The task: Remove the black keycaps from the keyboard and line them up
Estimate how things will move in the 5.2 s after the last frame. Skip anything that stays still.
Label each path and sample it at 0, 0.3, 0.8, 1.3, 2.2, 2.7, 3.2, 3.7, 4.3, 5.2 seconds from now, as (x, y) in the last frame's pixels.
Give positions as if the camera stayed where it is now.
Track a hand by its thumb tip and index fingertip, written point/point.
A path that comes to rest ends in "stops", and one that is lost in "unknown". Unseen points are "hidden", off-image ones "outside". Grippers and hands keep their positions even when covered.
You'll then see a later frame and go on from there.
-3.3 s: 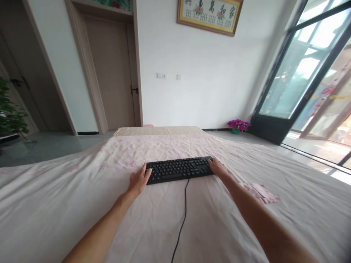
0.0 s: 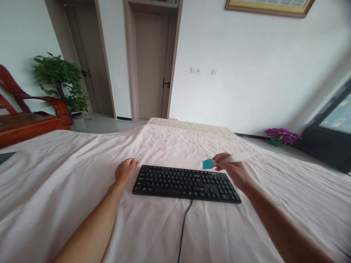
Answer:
teal brush with white handle: hidden (161, 166) (159, 163) (163, 160) (193, 173) (184, 177) (178, 187) (171, 183) (209, 187) (233, 172)

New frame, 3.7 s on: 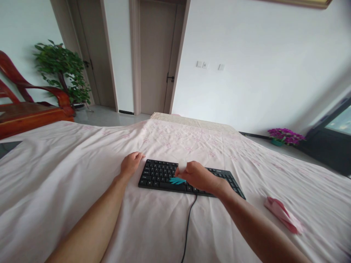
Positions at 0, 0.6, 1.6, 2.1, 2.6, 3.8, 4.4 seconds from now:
teal brush with white handle: (178, 178) (216, 184) (240, 170) (234, 170) (228, 170) (204, 178) (182, 158)
right hand: (179, 175)/(180, 181) (215, 173)/(215, 177) (238, 165)/(239, 169) unknown

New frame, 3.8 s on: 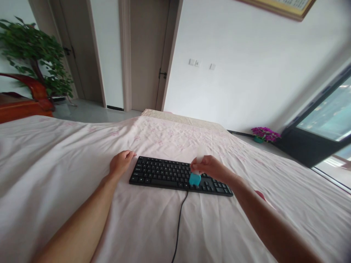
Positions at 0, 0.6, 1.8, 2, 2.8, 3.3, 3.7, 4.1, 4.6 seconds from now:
black wired keyboard: (180, 176) (180, 176) (180, 176) (180, 176) (180, 176) (180, 176) (183, 176) (182, 176) (193, 176)
teal brush with white handle: (196, 175) (171, 155) hidden hidden (305, 222) stops
small pink cloth: (261, 196) (261, 196) (261, 196) (261, 196) (282, 201) (301, 207) (298, 202) stops
left hand: (133, 153)/(135, 157) (133, 152)/(135, 156) (134, 154)/(134, 157) (134, 155)/(133, 157) (135, 155)/(135, 157) (136, 154)/(136, 156) (146, 152)/(148, 151) (147, 154)/(153, 151) (149, 152)/(154, 149)
right hand: (192, 167)/(191, 170) (171, 153)/(171, 157) (255, 178)/(253, 181) (278, 196)/(278, 198) unknown

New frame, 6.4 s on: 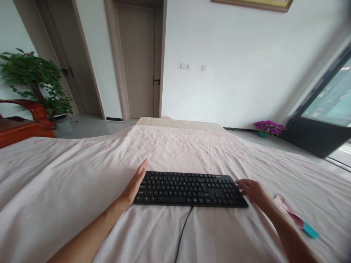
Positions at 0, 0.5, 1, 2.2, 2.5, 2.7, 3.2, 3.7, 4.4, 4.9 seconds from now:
black wire keycap puller: hidden (177, 184) (162, 170) (156, 168) (152, 169) (153, 167) (154, 167) (154, 167) (158, 167) (151, 164)
left hand: (143, 170)/(146, 161) (152, 177)/(157, 174) (157, 181)/(158, 176) (149, 174)/(149, 170) (147, 172)/(147, 171) (147, 172)/(146, 166) (147, 171)/(146, 167) (147, 170)/(147, 169) (147, 172)/(148, 173) (140, 169)/(143, 166)
right hand: (238, 180)/(236, 184) (185, 157)/(179, 158) (169, 158)/(165, 159) (162, 166)/(160, 165) (157, 171)/(157, 167) (159, 168)/(159, 165) (161, 167)/(161, 165) (161, 166)/(160, 166) (158, 169)/(158, 167) (150, 166)/(151, 165)

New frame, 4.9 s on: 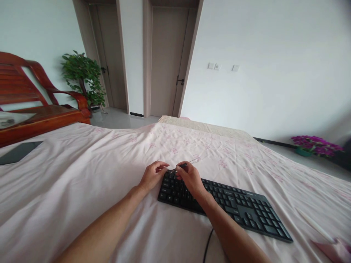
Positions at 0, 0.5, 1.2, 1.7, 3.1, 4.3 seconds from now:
black wire keycap puller: (183, 167) (177, 165) (170, 162) (171, 162) (175, 163) (183, 159)
right hand: (177, 167)/(177, 167) (172, 167)/(172, 166) (167, 165)/(167, 167) (167, 164)/(167, 166) (173, 162)/(172, 163) (183, 158)/(180, 158)

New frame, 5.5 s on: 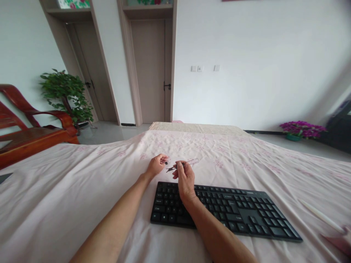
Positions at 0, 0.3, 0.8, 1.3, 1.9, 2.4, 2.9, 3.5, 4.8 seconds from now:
black wire keycap puller: (180, 165) (180, 165) (179, 165) (175, 168) (171, 174) stops
left hand: (163, 164)/(168, 158) (164, 164)/(168, 158) (163, 164)/(167, 157) (156, 171)/(158, 168) (164, 182)/(167, 179) (165, 183)/(168, 180) (164, 182)/(168, 179) (165, 183)/(168, 180) (167, 185)/(170, 185)
right hand: (180, 163)/(177, 165) (180, 162)/(177, 164) (180, 163)/(176, 164) (172, 164)/(171, 167) (169, 172)/(168, 176) (169, 173)/(167, 175) (169, 172)/(165, 175) (170, 175)/(165, 177) (167, 179)/(163, 177)

